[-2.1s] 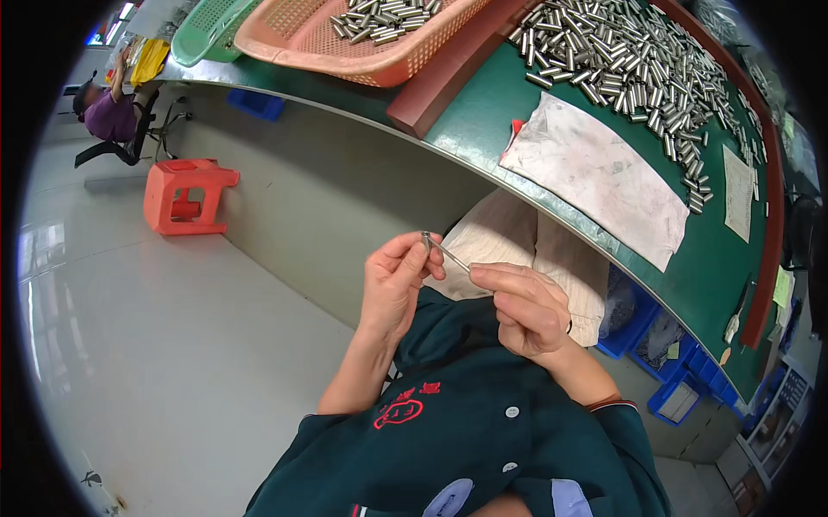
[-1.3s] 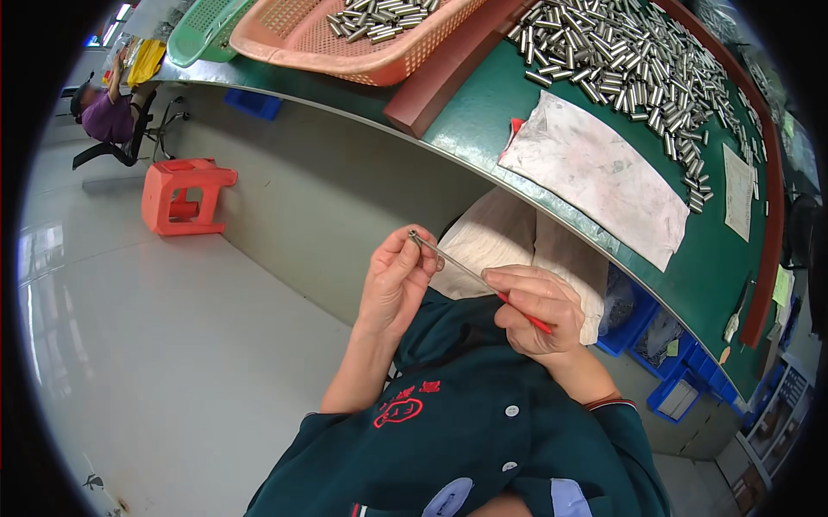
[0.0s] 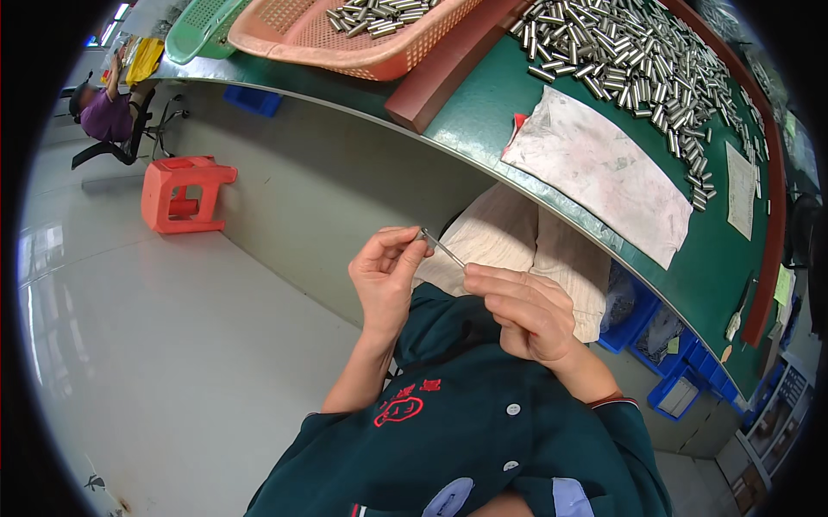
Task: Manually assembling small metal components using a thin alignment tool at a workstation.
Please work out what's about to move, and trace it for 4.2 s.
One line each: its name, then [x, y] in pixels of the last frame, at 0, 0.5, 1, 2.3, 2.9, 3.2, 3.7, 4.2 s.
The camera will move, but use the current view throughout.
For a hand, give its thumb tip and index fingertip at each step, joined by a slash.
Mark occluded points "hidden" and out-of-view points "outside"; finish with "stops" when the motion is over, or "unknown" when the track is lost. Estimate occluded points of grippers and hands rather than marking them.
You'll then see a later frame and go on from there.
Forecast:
thin metal file with red handle: [471, 271] [488, 276] [480, 278] [573, 273] [501, 275] [505, 276] [538, 269] [492, 262]
small steel tube: [420, 235] [417, 232] [422, 240] [447, 491] [434, 249] [438, 247] [420, 244] [425, 237]
left hand: [419, 245]/[417, 233] [406, 239]/[414, 229] [410, 242]/[423, 235] [429, 453]/[437, 452] [424, 250]/[427, 242] [428, 249]/[430, 239] [402, 238]/[419, 243] [407, 228]/[423, 241]
right hand: [470, 315]/[484, 295] [487, 321]/[509, 296] [480, 309]/[497, 290] [631, 330]/[635, 304] [532, 301]/[546, 286] [542, 303]/[546, 283] [577, 312]/[590, 288] [525, 285]/[527, 269]

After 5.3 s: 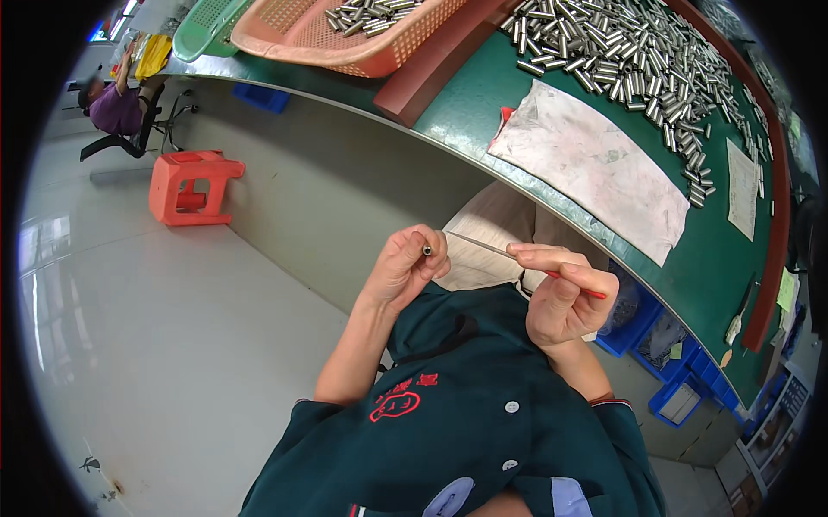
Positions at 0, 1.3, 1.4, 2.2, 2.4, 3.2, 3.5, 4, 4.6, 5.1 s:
thin metal file with red handle: [517, 258] [670, 291] [689, 266] [689, 259] [689, 260] [691, 263] [688, 267] [656, 277] [470, 253] [470, 266]
small steel tube: [427, 251] [510, 204] [571, 157] [585, 110] [583, 109] hidden hidden hidden hidden hidden
small steel tube: hidden hidden hidden hidden hidden hidden hidden [504, 149] [417, 222] [414, 228]
left hand: [411, 231]/[426, 259] [505, 208]/[521, 189] [564, 157]/[584, 138] [584, 114]/[590, 92] [583, 129]/[589, 91] [497, 13]/outside [588, 89]/[587, 78] [500, 155]/[499, 137] [404, 223]/[418, 219] [404, 231]/[411, 222]
right hand: [561, 286]/[565, 267] [705, 338]/[707, 310] [719, 317]/[721, 293] [714, 300]/[716, 281] [711, 298]/[716, 287] [708, 295]/[713, 286] [703, 297]/[708, 287] [674, 345]/[677, 314] [472, 304]/[486, 287] [461, 301]/[483, 276]

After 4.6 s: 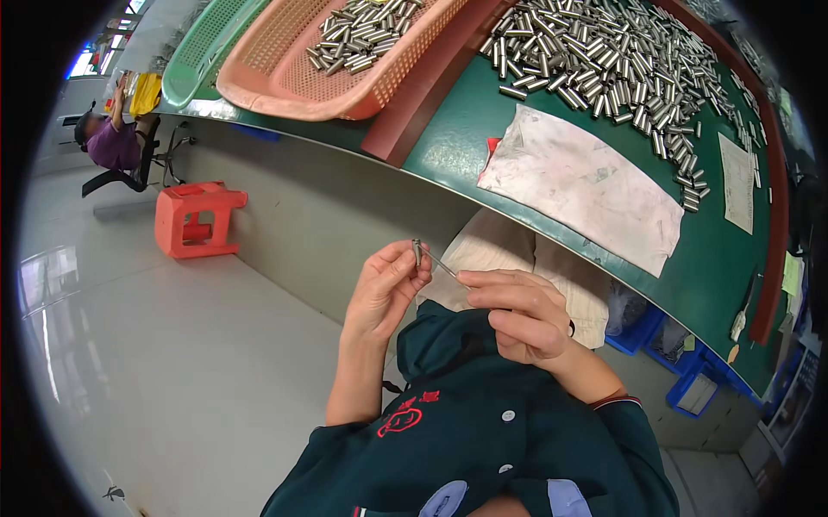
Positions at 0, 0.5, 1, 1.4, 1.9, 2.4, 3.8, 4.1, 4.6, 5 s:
thin metal file with red handle: [468, 284] [469, 297] [467, 304] [459, 292] [456, 297] [445, 288] [473, 284] [486, 293] [477, 298] [460, 305]
small steel tube: [418, 252] [415, 258] [410, 261] [407, 245] [417, 252] [392, 244] [401, 257] [410, 261] [422, 263] [416, 259]
left hand: [404, 254]/[418, 249] [405, 262]/[412, 252] [402, 265]/[413, 256] [408, 256]/[402, 245] [421, 263]/[410, 252] [398, 252]/[388, 243] [398, 262]/[392, 254] [410, 262]/[400, 257] [412, 265]/[413, 264] [413, 263]/[409, 264]
right hand: [473, 333]/[485, 317] [463, 329]/[482, 306] [473, 335]/[489, 317] [471, 327]/[480, 320] [456, 329]/[466, 311] [467, 314]/[460, 309] [501, 304]/[502, 297] [499, 309]/[501, 302] [472, 317]/[481, 303] [475, 333]/[463, 325]

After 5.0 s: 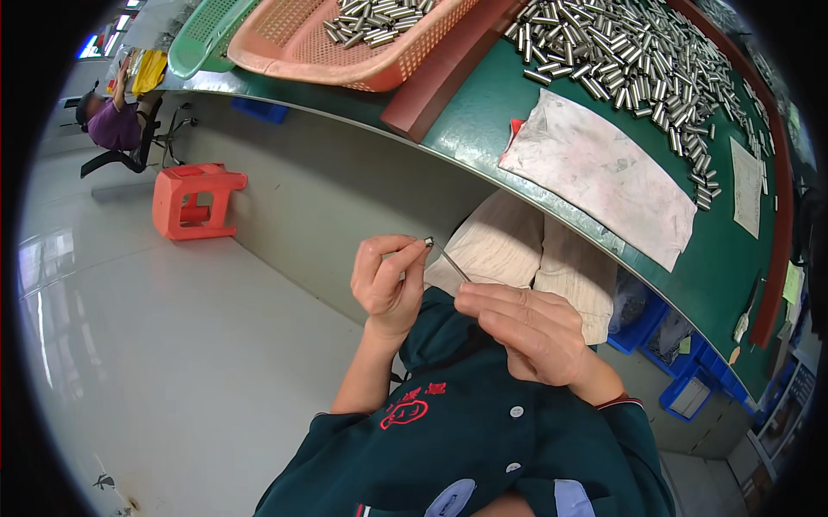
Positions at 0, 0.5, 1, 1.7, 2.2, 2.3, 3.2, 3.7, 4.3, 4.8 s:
thin metal file with red handle: [476, 290] [543, 275] [551, 269] [546, 272] [560, 273] [562, 273] [553, 268] [576, 268] [651, 274] [682, 242]
small steel tube: [426, 243] [401, 337] [432, 230] [454, 242] [454, 234] [456, 234] [470, 239] [449, 228] [461, 228] [482, 212]
left hand: [422, 247]/[419, 247] [419, 314]/[383, 332] [436, 237]/[427, 226] [455, 251]/[451, 238] [449, 243]/[455, 232] [453, 244]/[456, 233] [465, 249]/[466, 238] [435, 222]/[451, 208] [443, 218]/[448, 217] [466, 210]/[479, 208]
right hand: [489, 320]/[481, 310] [590, 325]/[601, 302] [602, 303]/[606, 282] [593, 299]/[593, 282] [609, 300]/[611, 283] [609, 299]/[609, 281] [582, 283]/[584, 272] [616, 310]/[623, 291] [693, 323]/[702, 299] [723, 278]/[724, 257]

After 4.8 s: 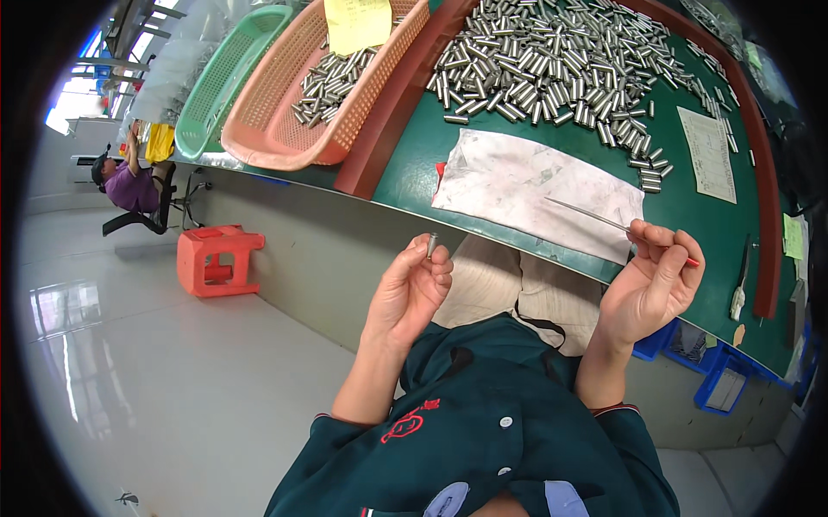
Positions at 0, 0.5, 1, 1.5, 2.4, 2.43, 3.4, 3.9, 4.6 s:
thin metal file with red handle: [625, 229] [622, 232] [617, 244] [615, 244] [433, 295] [429, 296] [412, 294] [415, 293] [415, 310]
small steel tube: [431, 246] [418, 234] hidden hidden hidden hidden hidden hidden hidden
small steel tube: hidden hidden hidden hidden [397, 264] [397, 266] [395, 262] [394, 263] [376, 256]
left hand: [417, 246]/[427, 242] [397, 229]/[400, 221] [400, 94]/[394, 89] [531, 126]/[522, 115] [395, 273]/[389, 263] [394, 275]/[389, 265] [395, 270]/[389, 264] [391, 269]/[387, 264] [375, 264]/[376, 258]
right hand: [680, 252]/[676, 231] [670, 251]/[670, 235] [635, 248]/[642, 237] [633, 249]/[640, 238] [456, 327]/[456, 313] [451, 328]/[451, 314] [423, 324]/[414, 309] [427, 314]/[415, 307] [433, 332]/[413, 324]

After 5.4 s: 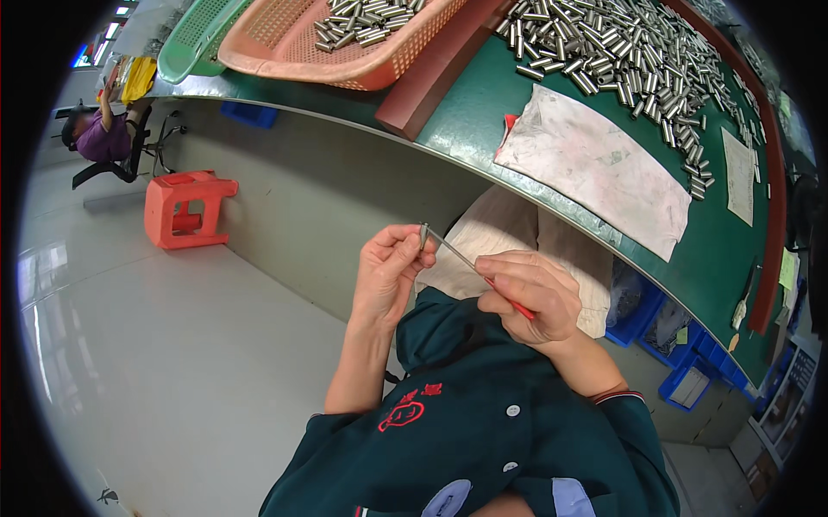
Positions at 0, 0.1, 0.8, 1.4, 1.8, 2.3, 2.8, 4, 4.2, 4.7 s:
thin metal file with red handle: [479, 273] [481, 269] [468, 270] [454, 275] [453, 267] [502, 254] [503, 240] [498, 256] stops
small steel tube: [423, 237] [426, 235] [407, 229] [404, 232] [405, 233] [407, 240] [415, 246] stops
left hand: [409, 237]/[417, 231] [413, 237]/[420, 233] [407, 235]/[399, 227] [407, 236]/[394, 232] [406, 241]/[398, 237] [412, 247]/[401, 239] [420, 253]/[411, 241] stops
right hand: [470, 299]/[491, 278] [471, 294]/[491, 275] [494, 289]/[493, 289] [463, 313]/[467, 302] [470, 299]/[468, 285] [533, 267]/[534, 257] [537, 237]/[535, 227] [553, 273]/[552, 260] [549, 268]/[545, 254] [553, 278]/[552, 262]

